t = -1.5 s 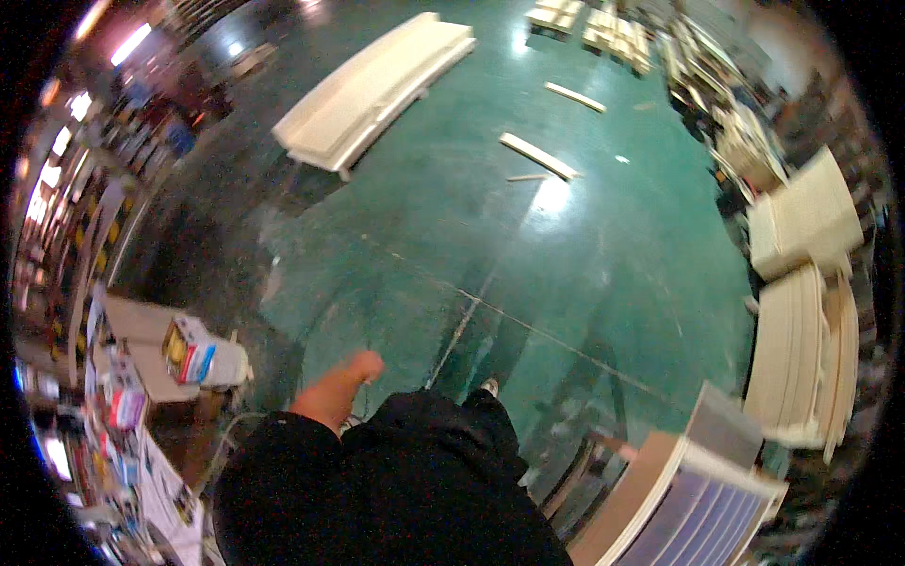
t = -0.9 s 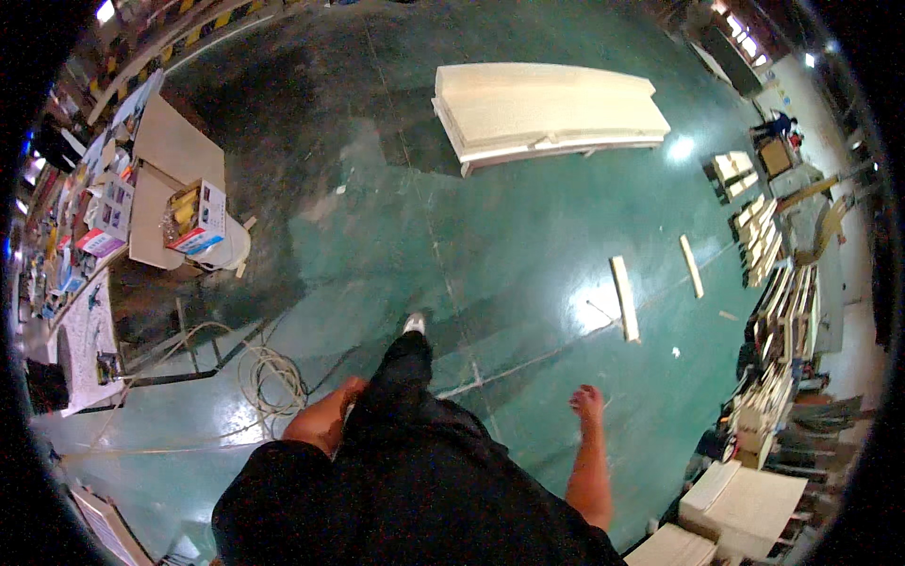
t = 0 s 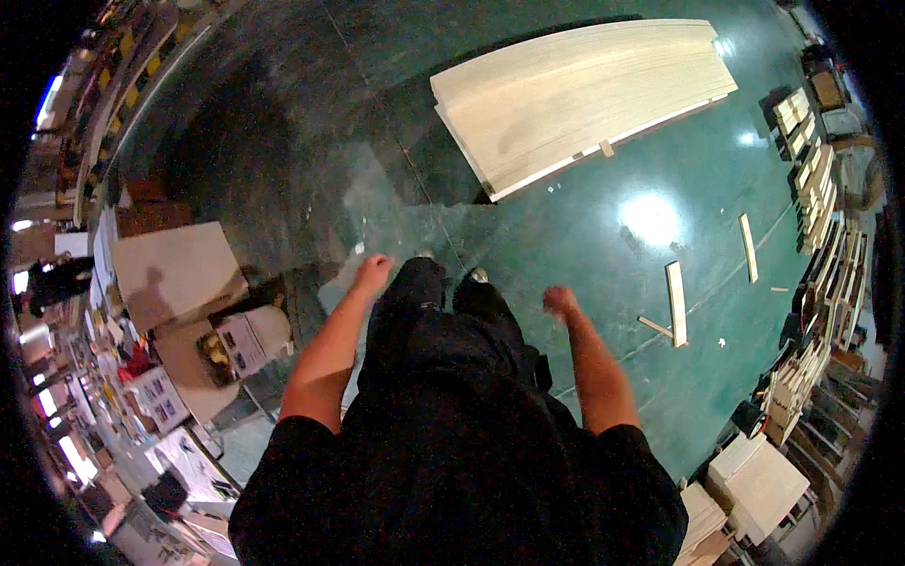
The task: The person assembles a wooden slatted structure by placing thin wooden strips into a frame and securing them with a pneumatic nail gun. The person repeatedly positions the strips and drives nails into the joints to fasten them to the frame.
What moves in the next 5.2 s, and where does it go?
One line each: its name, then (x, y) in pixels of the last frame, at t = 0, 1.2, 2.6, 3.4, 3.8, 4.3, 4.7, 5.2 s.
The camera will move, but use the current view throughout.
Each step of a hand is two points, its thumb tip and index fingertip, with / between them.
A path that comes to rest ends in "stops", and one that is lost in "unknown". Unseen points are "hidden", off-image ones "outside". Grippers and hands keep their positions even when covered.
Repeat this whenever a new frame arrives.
long plywood strip: hidden (520, 117) (525, 143) (365, 258) (379, 284) (476, 445) (490, 538) outside
long plywood strip: hidden (506, 109) (522, 137) (358, 251) (368, 286) (457, 475) (477, 559) outside
left hand: (396, 260)/(392, 266) (444, 130)/(442, 130) (409, 205)/(407, 213) (555, 97)/(551, 118) (584, 138)/(586, 148) (629, 535)/(677, 486) outside/(635, 564) outside
right hand: (551, 307)/(554, 307) (455, 119)/(467, 134) (425, 217)/(431, 222) (171, 450)/(209, 447) (201, 432)/(241, 432) (386, 456)/(438, 446) (415, 544)/(446, 550) outside

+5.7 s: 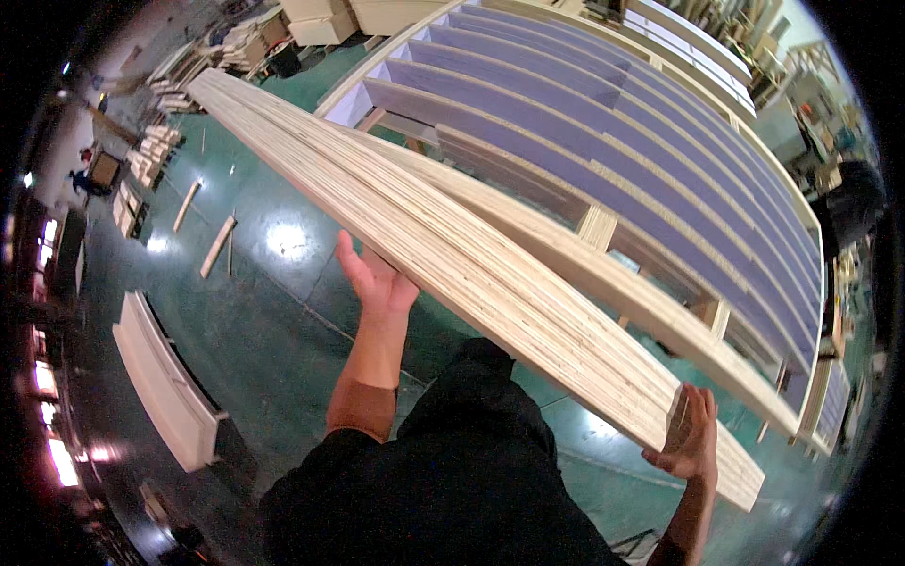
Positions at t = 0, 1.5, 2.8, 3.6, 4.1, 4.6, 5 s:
long plywood strip: (495, 272) (670, 333) (627, 282) (627, 282) (646, 317) (643, 318) (637, 303)
long plywood strip: (474, 304) (559, 353) (628, 206) (677, 161) (676, 95) (679, 103) (683, 86)
left hand: (334, 237)/(379, 205) (526, 224)/(513, 228) (633, 117)/(623, 119) (636, 65)/(635, 70) (681, 318)/(666, 309) (687, 329)/(675, 320) (686, 320)/(674, 314)
right hand: (650, 458)/(686, 387) (728, 391)/(739, 364) (777, 332)/(799, 317) (770, 200)/(782, 195) (767, 153)/(772, 152) (759, 152)/(762, 149) (734, 196)/(734, 173)

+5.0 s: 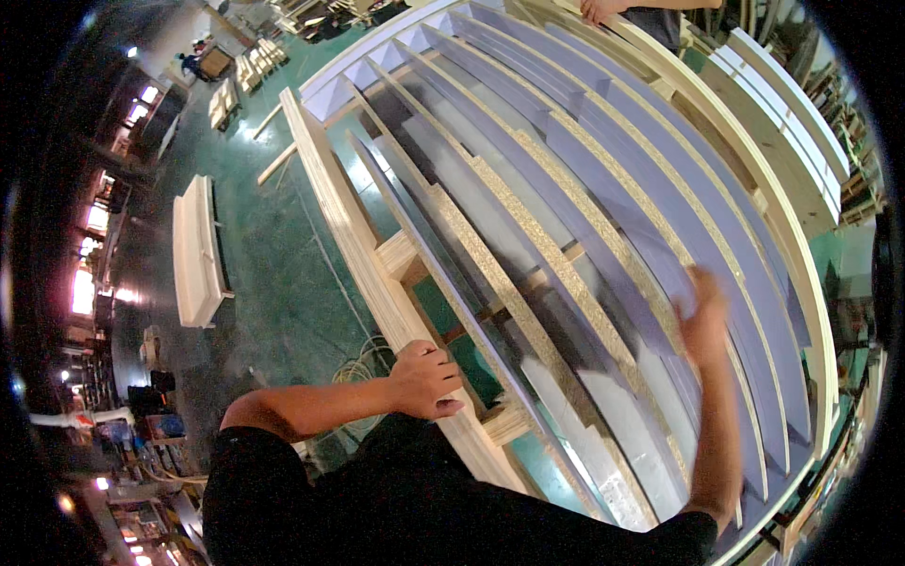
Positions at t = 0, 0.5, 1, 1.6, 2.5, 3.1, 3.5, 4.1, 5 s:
long plywood strip: (410, 347) (482, 427) (490, 441) (488, 438) (451, 384) (636, 443) (514, 326) (396, 249) (318, 166)
yellow pneumatic nail gun: hidden hidden hidden hidden hidden (295, 504) (307, 516) (377, 457) (366, 265)
left hand: (458, 401)/(449, 385) (392, 350)/(423, 316) (391, 335)/(422, 323) (404, 362)/(433, 351) (455, 391)/(476, 395) (446, 288)/(489, 295) (444, 287)/(491, 275) (313, 301)/(317, 298) (299, 126)/(309, 107)
right hand: (681, 308)/(696, 275) (492, 469)/(513, 454) (505, 500)/(521, 493) (516, 502)/(535, 494) (435, 497)/(452, 507) (303, 487)/(297, 491) (314, 512)/(312, 519) (377, 449)/(383, 450) (359, 262)/(366, 264)

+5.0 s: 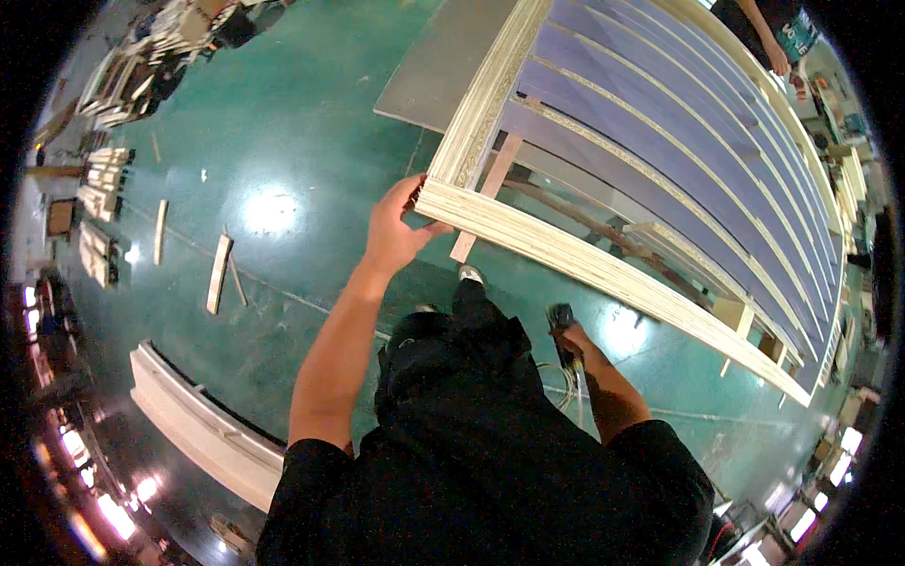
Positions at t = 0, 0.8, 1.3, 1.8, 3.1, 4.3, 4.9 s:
long plywood strip: (651, 293) (656, 301) (658, 306) (655, 302) (648, 296) (567, 261) (567, 261)
yellow pneumatic nail gun: (563, 331) (472, 405) (481, 376) (477, 381) (476, 370) (396, 346) (366, 273)
left hand: (453, 227)/(430, 177) (465, 230)/(446, 176) (461, 224)/(445, 174) (460, 225)/(444, 171) (455, 222)/(442, 170) (454, 146)/(508, 168) (471, 155)/(510, 163)
right hand: (552, 334)/(556, 329) (461, 409)/(470, 409) (469, 381)/(482, 376) (469, 384)/(477, 380) (469, 376)/(473, 371) (388, 332)/(407, 337) (376, 253)/(378, 264)

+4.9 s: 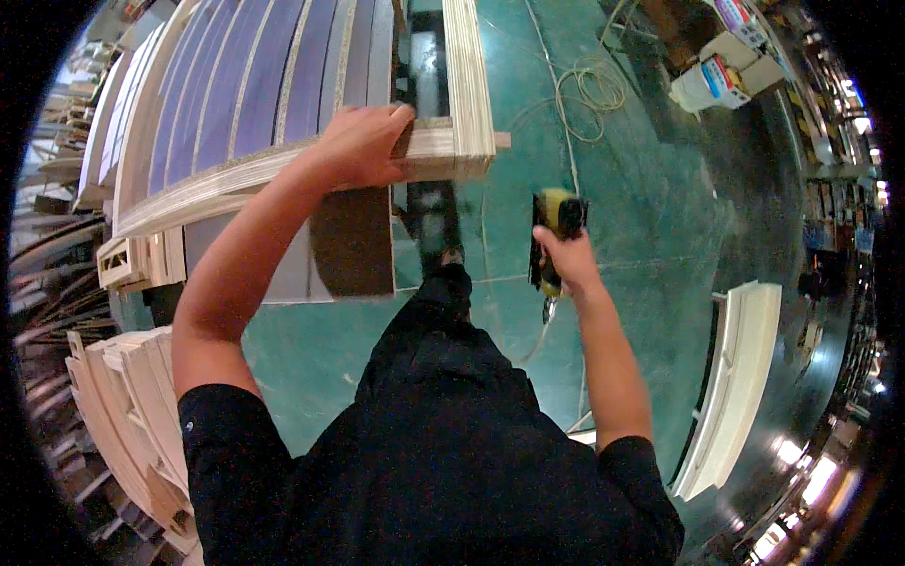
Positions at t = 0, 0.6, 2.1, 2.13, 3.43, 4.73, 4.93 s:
yellow pneumatic nail gun: (556, 231) (548, 179) (534, 196) (537, 198) (560, 164) (523, 146) (548, 166)
left hand: (407, 164)/(399, 124) (440, 164)/(432, 133) (427, 161)/(421, 127) (427, 161)/(421, 127) (439, 170)/(456, 136) (444, 166)/(453, 125) (409, 141)/(464, 91)
right hand: (534, 228)/(541, 225) (521, 185)/(538, 176) (510, 195)/(520, 190) (511, 195)/(521, 191) (526, 158)/(548, 164) (488, 146)/(521, 140) (508, 169)/(531, 166)

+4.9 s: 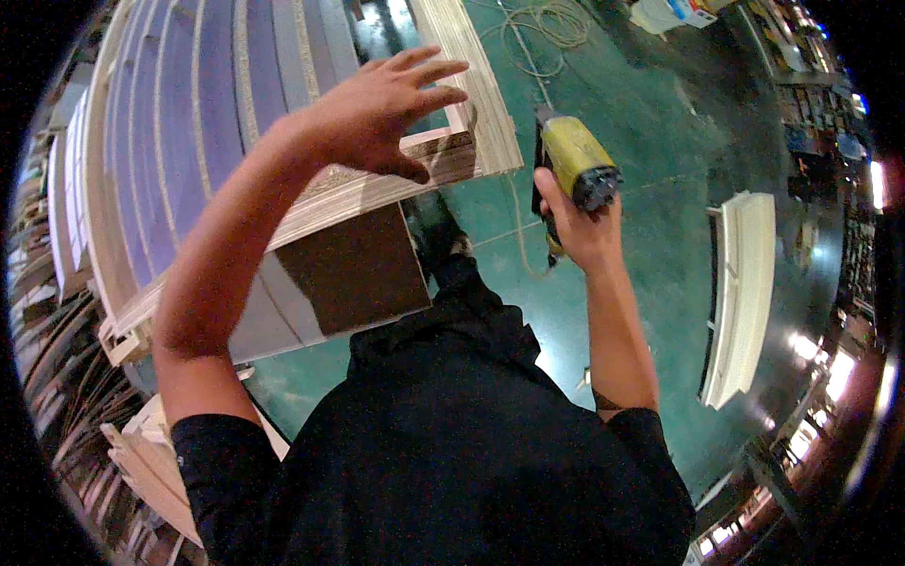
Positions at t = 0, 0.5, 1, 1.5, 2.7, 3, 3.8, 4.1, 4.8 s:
yellow pneumatic nail gun: (573, 167) (548, 205) (543, 199) (540, 207) (542, 203) (540, 204) (539, 215) (536, 266) (508, 328)
left hand: (414, 163)/(466, 95) (440, 160)/(519, 117) (458, 143)/(516, 115) (459, 142)/(517, 114) (455, 132)/(520, 113) (456, 133)/(519, 113) (454, 147)/(521, 114) (447, 148)/(499, 78) (178, 333)/(154, 330)
right hand: (532, 178)/(551, 166) (507, 225)/(517, 202) (498, 220)/(509, 203) (501, 225)/(512, 218) (502, 225)/(513, 200) (496, 221)/(512, 207) (501, 245)/(526, 222) (520, 286)/(538, 265) (497, 332)/(503, 324)

